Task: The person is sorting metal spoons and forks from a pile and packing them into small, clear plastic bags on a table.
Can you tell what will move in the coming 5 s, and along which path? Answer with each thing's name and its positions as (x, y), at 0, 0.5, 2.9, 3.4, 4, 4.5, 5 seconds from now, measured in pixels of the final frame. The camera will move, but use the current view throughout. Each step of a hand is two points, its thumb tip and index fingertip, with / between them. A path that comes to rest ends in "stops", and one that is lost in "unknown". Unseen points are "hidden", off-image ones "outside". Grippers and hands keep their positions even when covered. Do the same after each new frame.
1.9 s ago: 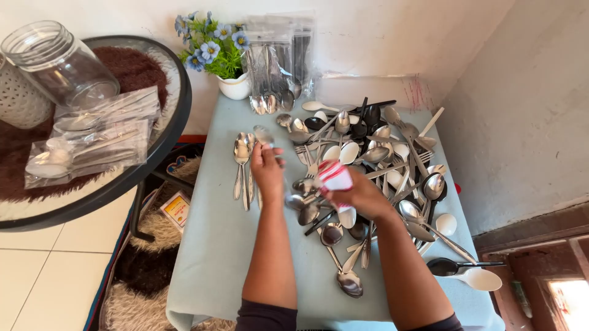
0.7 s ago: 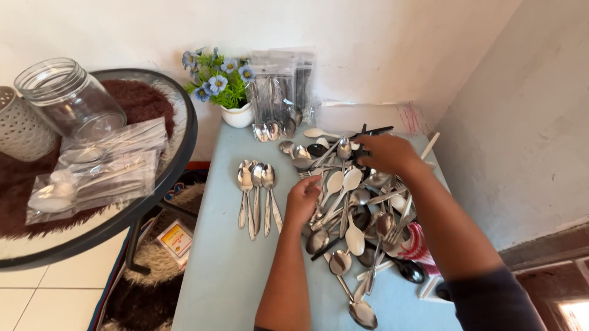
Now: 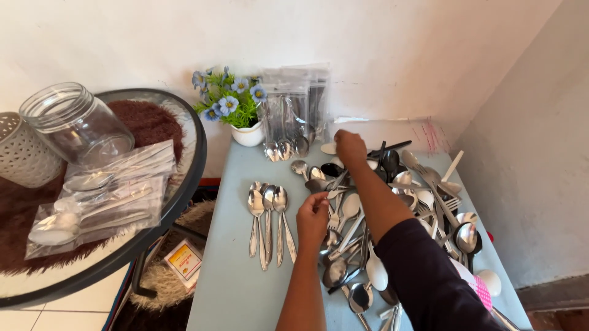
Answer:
red and white checked cloth: (475, 287) hidden hidden hidden outside outside (550, 322)
clear plastic bag: (370, 140) (339, 210) (357, 242) (353, 240) (353, 247) stops
left hand: (325, 202)/(327, 194) (313, 196)/(343, 190) (349, 211)/(350, 189) (346, 210)/(347, 189) (346, 214)/(348, 194) stops
right hand: (335, 139)/(336, 140) (349, 245)/(341, 247) unknown

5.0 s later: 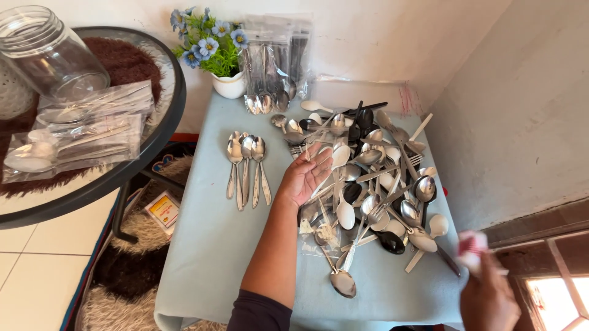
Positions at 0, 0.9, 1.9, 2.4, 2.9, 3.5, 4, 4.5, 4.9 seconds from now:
red and white checked cloth: (472, 250) hidden (449, 268) stops
clear plastic bag: (320, 193) (322, 173) (330, 168) (324, 188) (324, 196) (321, 203) (323, 210) stops
bunch of metal spoons: (250, 166) (250, 166) (264, 176) (306, 105) (398, 116) (377, 128) (358, 145) (344, 154) (343, 154)
left hand: (315, 163)/(319, 145) (322, 158)/(321, 148) (327, 159)/(324, 152) (325, 162)/(323, 156) (331, 163)/(329, 151) (334, 169)/(333, 158) (338, 170)/(338, 166) (342, 173)/(341, 169) (341, 172)/(344, 169)
right hand: (464, 265)/(477, 250) (330, 139)/(324, 114) (262, 180)/(263, 186) (316, 117)/(324, 112) (410, 111)/(422, 116) (386, 117)/(396, 116) (357, 131)/(364, 126) (344, 133)/(346, 122) (341, 137)/(367, 105)

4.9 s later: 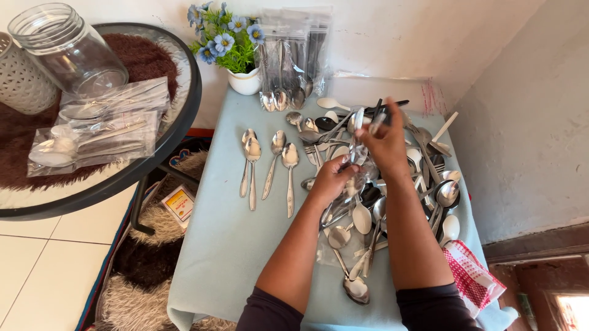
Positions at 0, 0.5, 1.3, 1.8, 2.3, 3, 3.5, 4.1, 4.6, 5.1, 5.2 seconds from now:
clear plastic bag: (342, 208) (344, 206) (343, 202) (343, 192) (353, 167) (353, 143) (359, 136) (347, 119) (364, 125) (358, 134) (352, 135)
bunch of metal spoons: (361, 152) (358, 153) (351, 165) (344, 174) (354, 167) (343, 171) (349, 168) (343, 151) (357, 139) (345, 143) (341, 144)
left hand: (358, 170)/(361, 167) (361, 176)/(363, 161) (351, 165)/(352, 157) (346, 157)/(345, 146) (361, 146)/(367, 130) (337, 142)/(343, 131) (346, 140)/(346, 126) (334, 129)/(343, 118) (348, 157)/(350, 141) (310, 153)/(309, 142) (302, 148)/(301, 143)
right hand: (359, 134)/(387, 101) (355, 133)/(365, 124) (366, 132)/(364, 133) (351, 146)/(357, 136) (378, 137)/(380, 133) (370, 139)/(377, 118) (373, 138)/(374, 131) (352, 134)/(347, 131) (370, 127)/(372, 121) (403, 124)/(412, 113) (404, 122)/(410, 115)

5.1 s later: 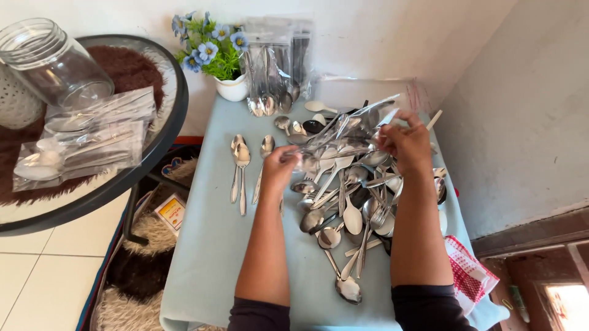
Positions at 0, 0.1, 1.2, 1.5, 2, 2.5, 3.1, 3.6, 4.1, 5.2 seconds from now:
clear plastic bag: (345, 136) (339, 137) (331, 159) (330, 154) (340, 148) (329, 134) (329, 140) (325, 145) (325, 141) (323, 147)
bunch of metal spoons: (333, 145) (329, 146) (322, 161) (321, 156) (325, 156) (317, 146) (322, 163) (321, 170) (323, 168) (321, 172)
left hand: (299, 157)/(297, 146) (291, 152)/(289, 148) (288, 151)/(286, 149) (290, 149)/(288, 144) (296, 153)/(297, 156) (300, 152)/(300, 150) (329, 166)/(325, 153) (327, 163)/(324, 155) (332, 151)/(331, 145) (306, 129)/(310, 127)
right hand: (388, 125)/(396, 114) (389, 123)/(394, 116) (363, 147)/(356, 150) (355, 143)/(360, 148) (384, 122)/(381, 125) (347, 129)/(349, 117) (338, 139)/(336, 136) (340, 135)/(334, 133) (349, 132)/(345, 134) (337, 147)/(340, 128)

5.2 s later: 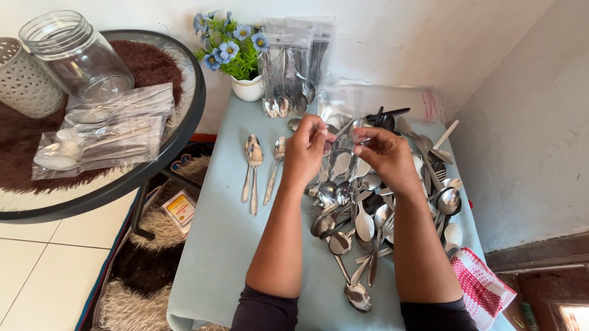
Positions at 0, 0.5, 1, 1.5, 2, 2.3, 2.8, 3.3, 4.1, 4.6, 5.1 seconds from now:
clear plastic bag: (339, 150) (342, 166) (340, 168) (314, 98) (299, 84) (295, 78) stops
clear plastic bag: hidden hidden hidden hidden hidden hidden hidden (390, 97) (381, 96) (337, 165) (353, 163)
bunch of metal spoons: (335, 175) (336, 181) (334, 183) (314, 111) (299, 98) (298, 92) (292, 89) stops
left hand: (322, 131)/(327, 128) (333, 154)/(334, 148) (338, 171)/(331, 166) (312, 95)/(305, 95) (295, 84)/(289, 85) (290, 82)/(282, 79) (284, 96)/(274, 94) (349, 174)/(340, 161) (350, 169)/(342, 164) (308, 147)/(350, 149) (351, 174)/(349, 154)
right hand: (352, 150)/(356, 131) (361, 159)/(364, 149) (353, 165)/(351, 157) (325, 85)/(329, 78) (304, 77)/(309, 72) (305, 86)/(315, 72) (335, 96)/(346, 86) (383, 116)/(383, 113) (360, 97)/(360, 98) (351, 171)/(339, 170) (309, 184)/(302, 186)

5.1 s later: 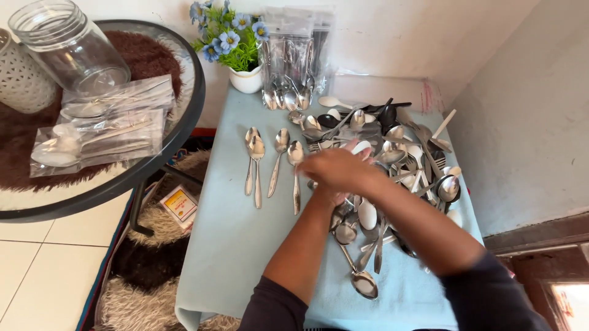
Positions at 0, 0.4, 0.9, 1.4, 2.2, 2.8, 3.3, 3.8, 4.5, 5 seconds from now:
clear plastic bag: (354, 156) (353, 166) (346, 178) (349, 197) (348, 199) stops
metal spoon: (278, 160) (278, 164) (353, 106) (431, 111) (412, 114) (401, 117) (361, 135) (360, 136) (355, 141) (350, 144)
metal spoon: (295, 175) (280, 176) (356, 104) (441, 108) (424, 110) (413, 112) (373, 128) (435, 107) (379, 130) (422, 109)
left hand: (352, 167)/(349, 147) (357, 165)/(356, 143) (354, 155)/(348, 143) (353, 157)/(346, 143) (355, 156)/(349, 147) (357, 158)/(351, 148) (362, 162)/(358, 153) (355, 157)/(353, 148) stops
right hand: (314, 178)/(307, 180) (284, 183)/(275, 178) (341, 114)/(347, 114) (436, 101)/(448, 106) (418, 104)/(429, 104) (406, 108)/(416, 107) (369, 122)/(373, 119) (435, 102)/(430, 104) (376, 124)/(377, 122) (419, 106)/(415, 105)

